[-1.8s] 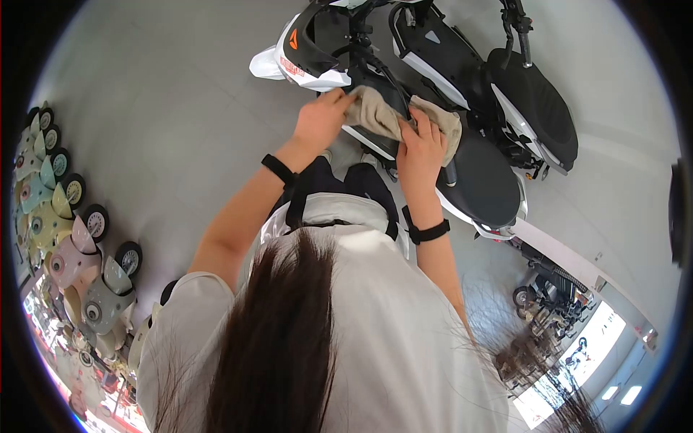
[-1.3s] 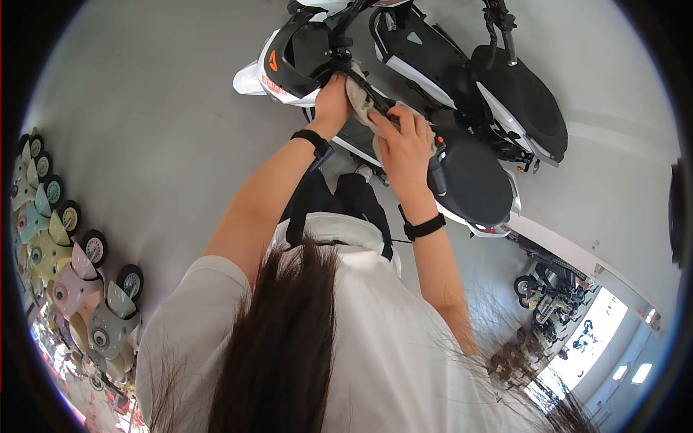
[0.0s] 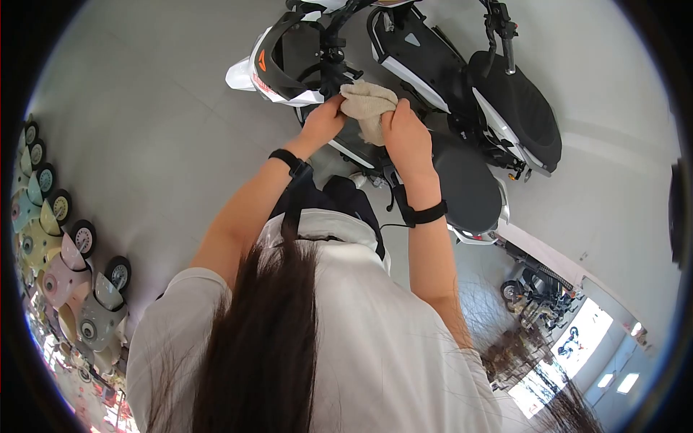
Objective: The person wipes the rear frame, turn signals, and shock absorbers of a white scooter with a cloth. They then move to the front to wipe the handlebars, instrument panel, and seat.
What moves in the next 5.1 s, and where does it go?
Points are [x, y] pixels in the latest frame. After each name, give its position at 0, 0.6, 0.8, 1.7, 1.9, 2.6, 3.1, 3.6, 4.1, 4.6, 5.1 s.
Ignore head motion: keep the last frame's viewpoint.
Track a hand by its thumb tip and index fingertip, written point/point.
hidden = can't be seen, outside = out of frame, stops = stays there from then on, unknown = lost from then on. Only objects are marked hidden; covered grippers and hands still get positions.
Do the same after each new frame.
beige cleaning cloth: [369, 107] [370, 116] [372, 127] [372, 108] [376, 126] [366, 159] [386, 183] [385, 182] [418, 205] [398, 179] [405, 186]
left hand: [346, 113]/[348, 100] [344, 119]/[349, 106] [349, 126]/[349, 110] [338, 99]/[335, 88] [347, 112]/[344, 95] [343, 150]/[353, 133] [372, 169]/[380, 163] [374, 190]/[376, 178] [385, 205]/[381, 197] [381, 190]/[367, 192] [394, 205]/[376, 209]
right hand: [390, 111]/[399, 112] [391, 123]/[394, 114] [397, 133]/[401, 121] [368, 134]/[364, 113] [376, 156]/[371, 136] [379, 191]/[370, 173] [394, 208]/[405, 195] [394, 202]/[399, 187] [452, 226]/[460, 208] [420, 188]/[425, 167] [426, 195]/[426, 179]

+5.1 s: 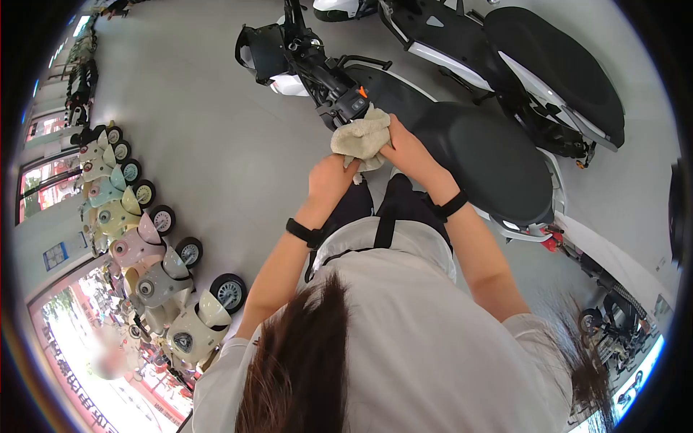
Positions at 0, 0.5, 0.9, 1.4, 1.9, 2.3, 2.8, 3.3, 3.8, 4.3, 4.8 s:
beige cleaning cloth: [362, 139] [352, 126] [369, 137] [363, 101] [362, 114] [342, 118] [335, 119] [295, 86] [293, 94] [329, 147] [349, 160]
left hand: [358, 163]/[342, 168] [335, 140]/[324, 147] [356, 168]/[343, 171] [346, 117]/[342, 91] [336, 131]/[328, 101] [306, 132]/[303, 108] [300, 104]/[301, 85] [288, 83]/[291, 69] [288, 107]/[289, 103] [309, 146]/[316, 141] [333, 162]/[343, 154]
right hand: [379, 142]/[383, 127] [368, 130]/[365, 111] [392, 136]/[385, 118] [363, 82]/[354, 75] [385, 120]/[372, 124] [396, 146]/[386, 122] [377, 144]/[367, 127] [300, 96]/[291, 76] [296, 95]/[292, 79] [339, 175]/[336, 157] [352, 175]/[362, 157]

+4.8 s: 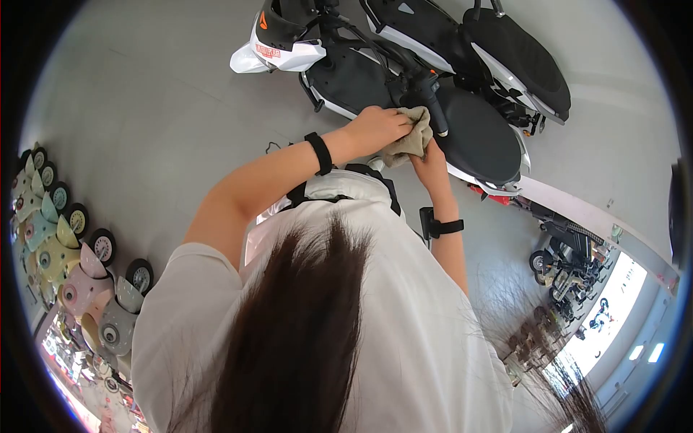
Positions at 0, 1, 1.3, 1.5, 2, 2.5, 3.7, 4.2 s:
beige cleaning cloth: [410, 135] [427, 124] [427, 113] [429, 114] [428, 118] [427, 110] [490, 117] [506, 159]
left hand: [397, 137]/[410, 130] [397, 130]/[405, 124] [394, 127]/[404, 118] [399, 135]/[411, 122] [405, 142]/[408, 132] [415, 141]/[419, 136] [468, 121]/[483, 112] [486, 154]/[497, 151]
right hand: [409, 149]/[416, 132] [439, 149]/[448, 130] [444, 105]/[444, 94] [446, 99]/[440, 93] [439, 103]/[426, 102] [445, 107]/[439, 97] [492, 136]/[499, 123] [516, 179]/[523, 164]

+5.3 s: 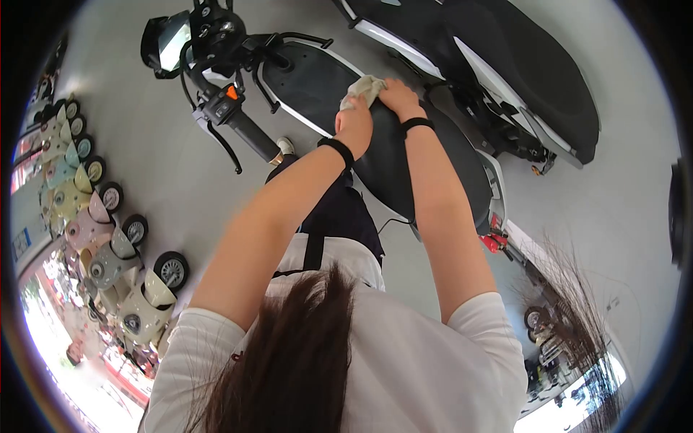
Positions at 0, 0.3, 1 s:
beige cleaning cloth: [365, 90] [330, 119] [371, 215]
left hand: [356, 118]/[362, 96] [339, 154]/[339, 144] [348, 204]/[359, 215]
right hand: [381, 88]/[385, 81] [338, 110]/[339, 105] [385, 213]/[376, 207]

